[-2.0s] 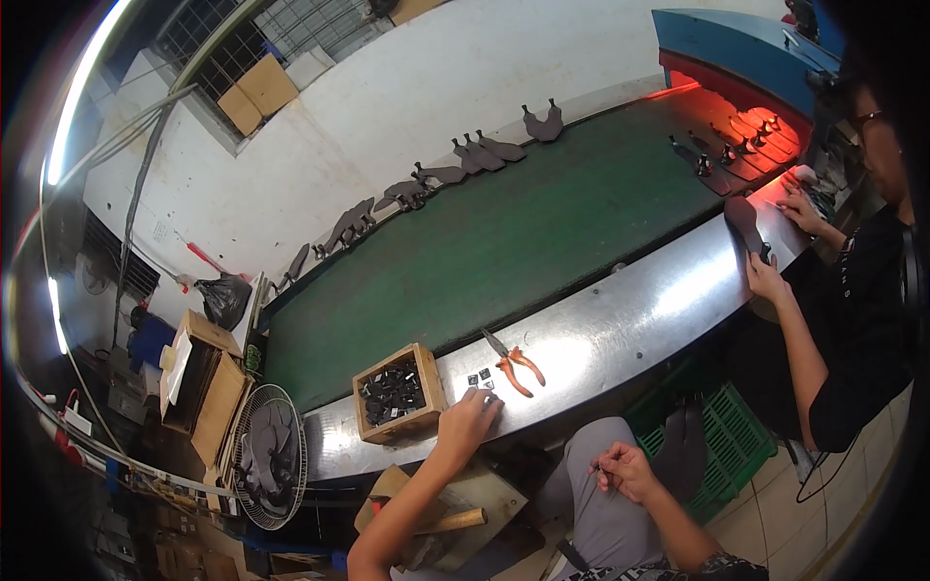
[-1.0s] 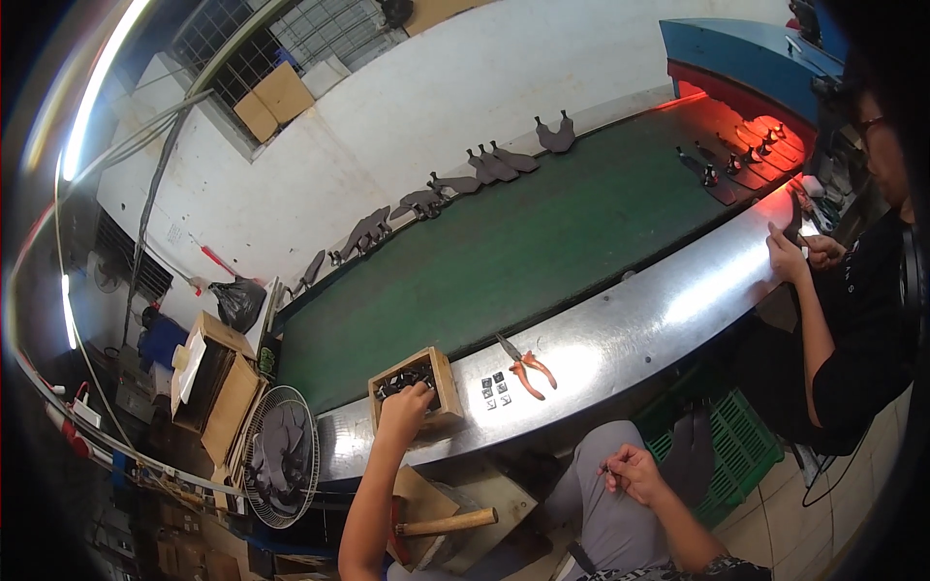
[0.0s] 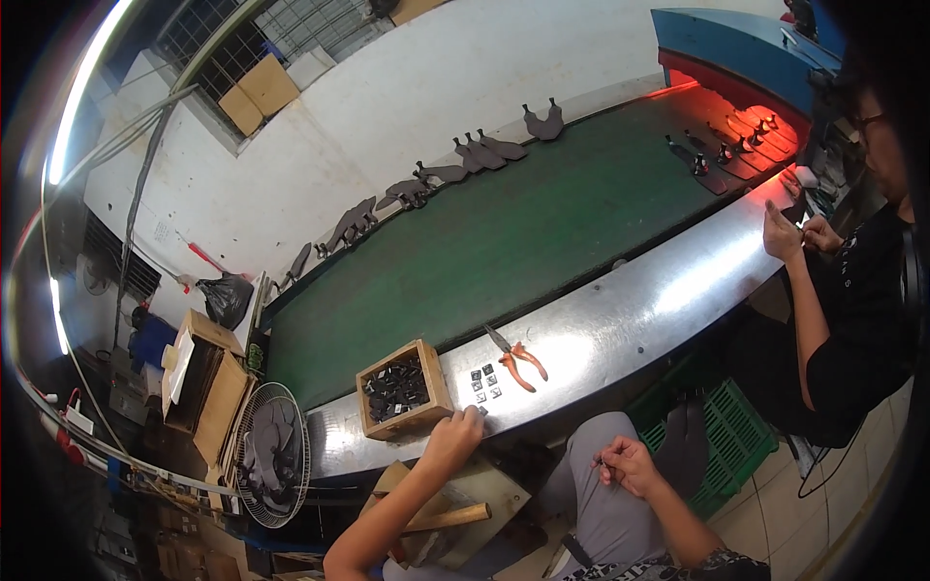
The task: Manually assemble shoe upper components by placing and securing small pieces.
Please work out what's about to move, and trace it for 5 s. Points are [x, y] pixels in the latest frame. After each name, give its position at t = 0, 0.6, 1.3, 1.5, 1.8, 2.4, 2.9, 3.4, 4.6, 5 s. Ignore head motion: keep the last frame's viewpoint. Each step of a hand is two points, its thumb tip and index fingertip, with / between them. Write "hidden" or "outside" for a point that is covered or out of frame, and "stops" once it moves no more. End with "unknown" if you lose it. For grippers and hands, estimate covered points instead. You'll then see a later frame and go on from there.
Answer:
dark high-heeled shoe sole: hidden hidden hidden hidden hidden hidden hidden [742, 208] [646, 270] [627, 275]
small black square heel tip: [481, 411] [490, 413] [486, 417] [483, 411] [482, 406] [468, 404] [456, 392] stops
left hand: [470, 428]/[470, 423] [495, 421]/[477, 421] [495, 423]/[478, 425] [491, 416]/[475, 419] [489, 412]/[473, 417] [473, 410]/[462, 418] [462, 412]/[454, 419] [458, 411]/[446, 404] [686, 302]/[662, 275] [632, 288]/[621, 276]

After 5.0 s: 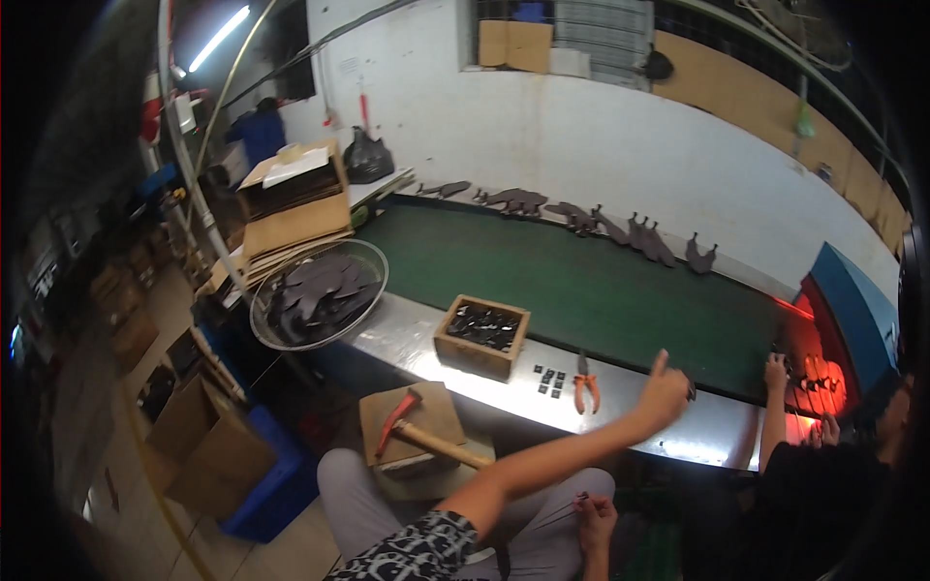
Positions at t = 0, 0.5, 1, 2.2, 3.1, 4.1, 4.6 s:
red-headed hammer with wooden handle: [429, 440] [429, 440] [429, 440] [449, 412] [446, 437] [418, 430] [466, 419]
dark high-heeled shoe sole: [684, 388] [456, 527] [405, 541] [399, 517] [403, 462] stops
small black square heel tip: hidden [472, 448] [394, 478] [397, 459] [393, 416] [396, 421] [397, 424]
left hand: [680, 398]/[679, 386] [442, 469]/[454, 465] [402, 508]/[440, 496] [396, 466]/[413, 472] [407, 419]/[402, 404] [408, 423]/[410, 416] [418, 445]/[379, 393]
right hand: [585, 500]/[587, 498] [492, 458]/[484, 443] [412, 493]/[400, 475] [457, 439]/[463, 433] [449, 471]/[453, 464] [430, 465]/[439, 456] [445, 460]/[440, 438]

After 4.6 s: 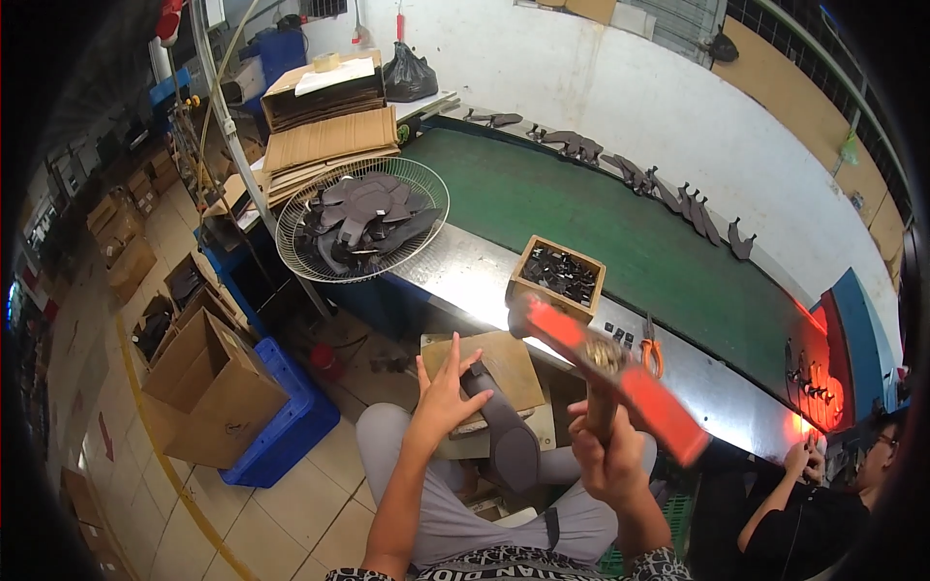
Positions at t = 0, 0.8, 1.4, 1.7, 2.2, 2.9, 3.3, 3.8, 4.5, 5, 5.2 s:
red-headed hammer with wooden handle: [602, 385] [539, 356] [508, 397] stops
dark high-heeled shoe sole: [503, 427] [512, 434] [536, 552] [555, 557] [563, 555] [561, 545] [563, 542] [557, 544] [548, 540] [540, 537] [537, 536]
small black square heel tip: [471, 372] [509, 438] [549, 504] [568, 509] [574, 510] [569, 502] [567, 503] [563, 507] [547, 496] [539, 485] [534, 481]
left hand: [491, 396]/[453, 335] [493, 407]/[493, 389] [555, 511]/[556, 535] [574, 524]/[569, 549] [581, 526]/[568, 549] [574, 516]/[561, 540] [570, 517]/[570, 542] [565, 526]/[562, 538] [558, 502]/[563, 527] [546, 495]/[545, 517] [543, 492]/[542, 512]
right hand: [569, 427]/[568, 403] [565, 389]/[567, 360] [570, 494]/[532, 494] [597, 492]/[552, 513] [601, 491]/[561, 517] [594, 483]/[546, 505] [591, 475]/[551, 508] [583, 477]/[548, 513] [625, 429]/[576, 410] [712, 443]/[679, 445] [670, 379]/[671, 374]

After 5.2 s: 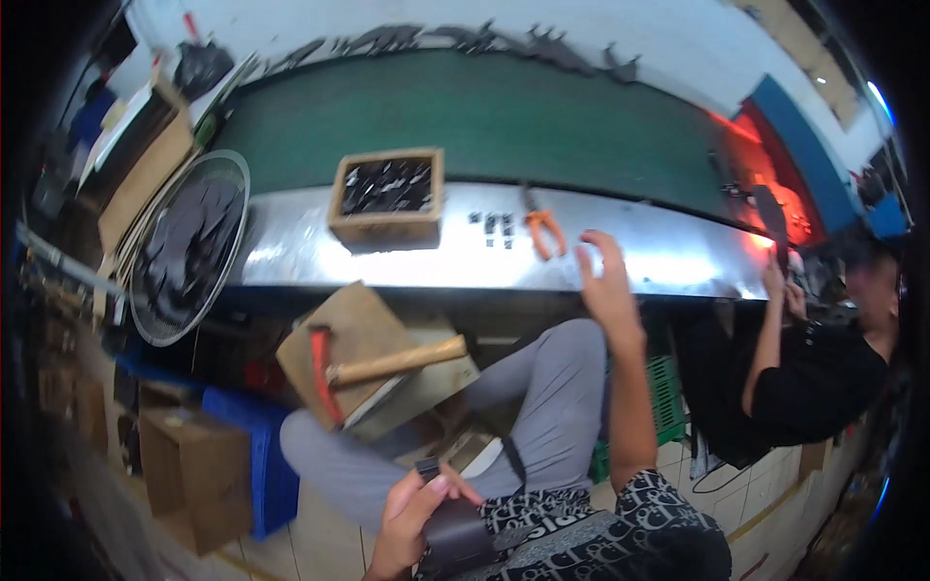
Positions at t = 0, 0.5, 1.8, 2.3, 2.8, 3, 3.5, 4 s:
orange-handled pliers: [539, 222] [548, 204] [503, 458] [499, 459] [498, 473] [497, 473] [487, 470] [509, 420]
dark high-heeled shoe sole: [456, 530] [477, 533] [468, 541] [466, 541] [460, 553] [453, 556] [449, 550] [456, 546]
small black square heel tip: [427, 468] [450, 465] [446, 475] [445, 474] [448, 490] [445, 491] [435, 484] [435, 482]
left hand: [440, 480]/[456, 497] [461, 480]/[470, 499] [456, 490]/[483, 500] [456, 488]/[482, 495] [457, 506]/[484, 520] [453, 507]/[479, 527] [443, 499]/[460, 521] [441, 497]/[475, 510]
right hand: [578, 252]/[581, 243] [552, 218]/[559, 217] [540, 489]/[539, 460] [543, 484]/[545, 458] [533, 509]/[538, 470] [534, 512]/[542, 470] [526, 508]/[534, 471] [544, 452]/[555, 436]

